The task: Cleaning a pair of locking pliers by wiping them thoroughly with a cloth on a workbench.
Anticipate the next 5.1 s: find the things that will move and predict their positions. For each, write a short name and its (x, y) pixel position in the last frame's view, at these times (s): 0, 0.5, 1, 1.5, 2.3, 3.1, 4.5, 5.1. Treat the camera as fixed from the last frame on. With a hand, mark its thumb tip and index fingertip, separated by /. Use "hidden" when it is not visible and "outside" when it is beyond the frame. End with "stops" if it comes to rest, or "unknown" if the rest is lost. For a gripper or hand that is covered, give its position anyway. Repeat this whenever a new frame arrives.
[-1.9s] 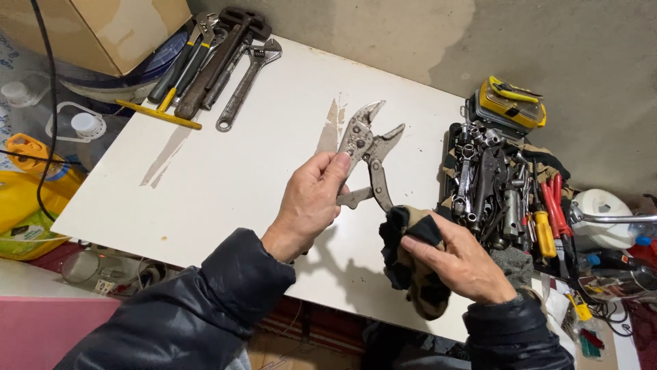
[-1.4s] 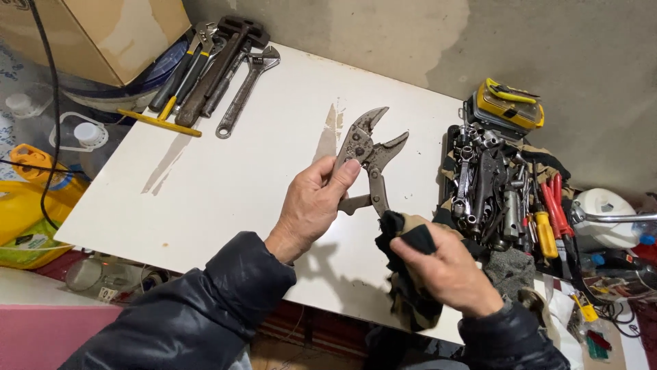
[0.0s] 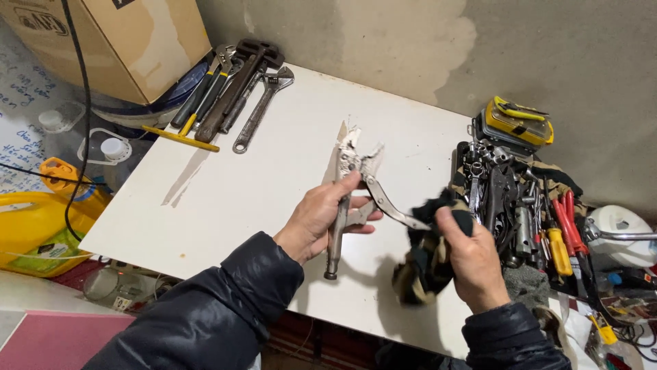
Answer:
metal locking pliers: (351, 175) (327, 172) (339, 176) (346, 180) (337, 172) (328, 174) (328, 166) (330, 168)
black and tan striped cloth: (429, 252) (379, 262) (382, 226) (377, 208) (372, 200) (368, 193) (363, 202) (368, 198)
left hand: (359, 173)/(366, 190) (333, 155)/(346, 166) (346, 163)/(350, 178) (357, 171)/(361, 187) (355, 160)/(360, 178) (340, 164)/(352, 189) (332, 161)/(346, 183) (337, 161)/(349, 179)
right hand: (442, 211)/(433, 223) (394, 287)/(383, 262) (387, 230)/(387, 210) (377, 203)/(378, 190) (373, 202)/(374, 197) (370, 199)/(370, 190) (363, 209)/(356, 197) (366, 203)/(365, 191)

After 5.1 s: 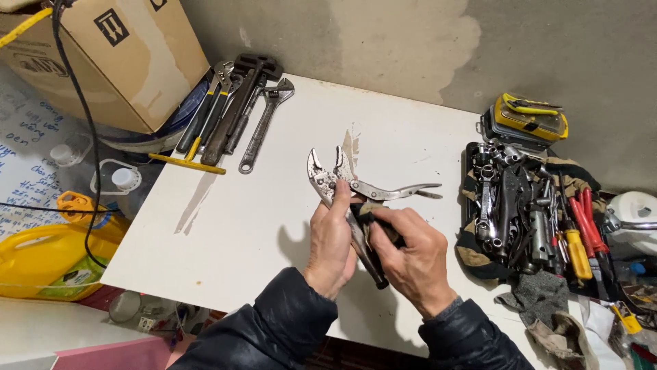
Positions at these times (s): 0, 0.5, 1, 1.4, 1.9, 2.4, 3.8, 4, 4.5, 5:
metal locking pliers: (336, 189) (339, 189) (333, 188) (333, 190) (336, 192) (333, 191) (348, 201) stops
black and tan striped cloth: (376, 220) (377, 221) (370, 226) (369, 231) (373, 233) (389, 258) (380, 265) (370, 242) (376, 228) (383, 258)
left hand: (341, 182)/(356, 199) (344, 183)/(343, 215) (336, 178)/(346, 197) (340, 174)/(349, 193) (341, 180)/(348, 198) (329, 177)/(360, 182) (348, 183)/(368, 188) (351, 185)/(371, 191) (358, 187)/(373, 203) (359, 192)/(374, 205)
right hand: (374, 226)/(372, 211) (376, 223)/(372, 214) (368, 232)/(362, 225) (367, 235)/(362, 228) (368, 232)/(362, 227) (383, 247)/(376, 243) (376, 257)/(369, 241) (366, 241)/(366, 228) (372, 236)/(377, 217) (386, 229)/(382, 221)

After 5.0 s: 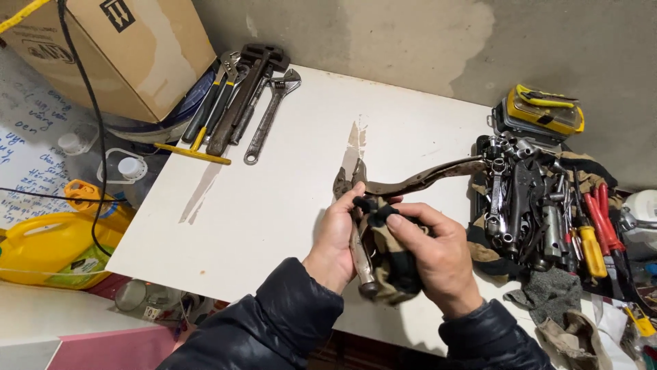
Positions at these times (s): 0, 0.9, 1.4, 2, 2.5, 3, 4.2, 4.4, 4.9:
metal locking pliers: (355, 193) (360, 200) (358, 200) (359, 199) (355, 197) (358, 200) (360, 206) stops
black and tan striped cloth: (388, 250) (429, 198) (435, 191) (454, 195) (422, 209) (446, 205) (417, 211) (429, 208) (426, 205)
left hand: (364, 183)/(379, 197) (369, 186)/(373, 195) (370, 185)/(370, 196) (373, 186)/(375, 195) (368, 180)/(369, 192) (374, 186)/(372, 200) stops
right hand: (392, 220)/(387, 212) (431, 197)/(434, 191) (434, 195)/(436, 189) (468, 183)/(472, 176) (421, 211)/(421, 206) (451, 200)/(451, 195) (416, 208)/(416, 203) (437, 202)/(435, 197) (424, 209)/(419, 205)

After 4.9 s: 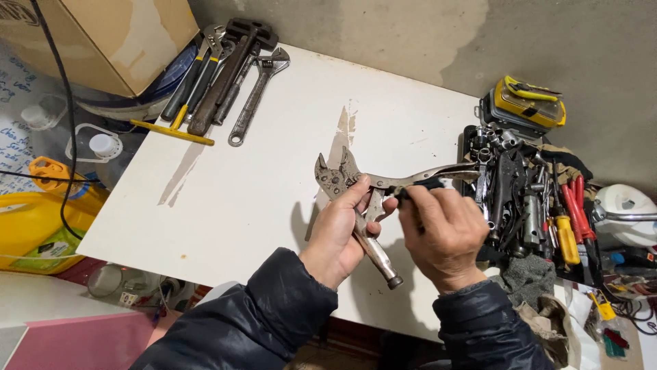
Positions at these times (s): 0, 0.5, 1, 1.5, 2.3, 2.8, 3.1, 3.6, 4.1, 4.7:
metal locking pliers: (352, 190) (351, 190) (348, 188) (348, 183) (351, 179) (351, 181) (367, 182) (367, 175) (362, 174) (382, 196)
black and tan striped cloth: (417, 191) (409, 187) (406, 184) (401, 189) (437, 196) (433, 202) (398, 218) (464, 199) (433, 221) (429, 246)
left hand: (368, 174)/(368, 189) (368, 175)/(367, 196) (371, 173)/(366, 193) (376, 179)/(363, 200) (360, 175)/(366, 206) (375, 165)/(375, 191) (400, 180)/(395, 196) (397, 170)/(390, 195) (392, 166)/(385, 187) (412, 210)/(395, 221)
right hand: (415, 195)/(410, 190) (400, 193)/(398, 190) (397, 193)/(391, 188) (398, 191)/(401, 183) (445, 181)/(447, 175) (444, 186)/(446, 179) (412, 190)/(408, 181) (489, 182)/(488, 168) (439, 210)/(434, 194) (407, 251)/(416, 228)

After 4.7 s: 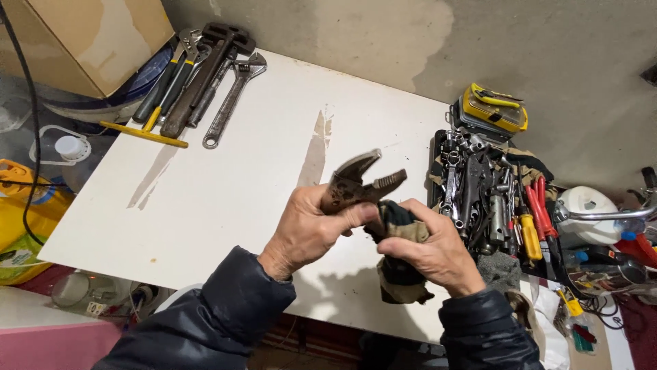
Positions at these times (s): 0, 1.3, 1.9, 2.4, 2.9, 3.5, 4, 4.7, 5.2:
metal locking pliers: (352, 195) (362, 200) (328, 170) (335, 178) (312, 158) (314, 160) (328, 171) (358, 189) (364, 189)
black and tan striped cloth: (400, 245) (406, 260) (434, 235) (377, 217) (404, 232) (371, 267) (404, 218) (384, 261) (392, 257)
left hand: (381, 208)/(365, 220) (383, 219)/(373, 229) (355, 168)/(348, 187) (362, 182)/(349, 199) (338, 154)/(329, 176) (338, 162)/(327, 184) (349, 172)/(335, 194) (370, 180)/(360, 221) (375, 186)/(362, 215)
right hand: (380, 250)/(388, 227) (374, 252)/(382, 243) (445, 222)/(440, 235) (368, 237)/(374, 203) (433, 204)/(421, 228) (378, 288)/(383, 259) (407, 240)/(411, 203) (379, 227)/(364, 228) (395, 216)/(382, 225)

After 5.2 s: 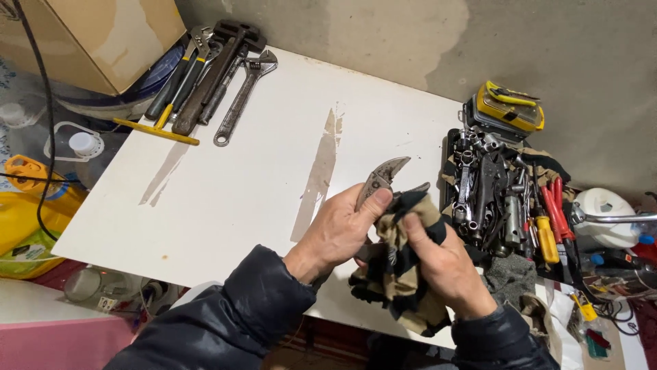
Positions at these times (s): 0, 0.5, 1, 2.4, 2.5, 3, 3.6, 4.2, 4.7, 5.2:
metal locking pliers: (376, 191) (378, 198) (371, 189) (360, 184) (360, 181) (363, 198) (332, 242) (321, 201) (356, 222) (363, 225)
black and tan striped cloth: (404, 261) (402, 268) (416, 271) (396, 270) (404, 276) (397, 243) (397, 252) (447, 204) (409, 197) (423, 199)
left hand: (388, 189)/(373, 218) (390, 194)/(384, 220) (375, 177)/(364, 206) (362, 174)/(350, 203) (357, 173)/(346, 201) (323, 173)/(379, 155) (354, 213)/(350, 228) (322, 159)/(321, 174) (361, 185)/(359, 206) (368, 184)/(370, 207)
right hand: (408, 219)/(394, 228) (399, 227)/(390, 241) (410, 247)/(395, 242) (380, 248)/(369, 249) (390, 239)/(380, 242) (398, 250)/(396, 225) (392, 239)/(382, 232) (468, 182)/(470, 154) (400, 176)/(397, 169) (411, 183)/(413, 172)

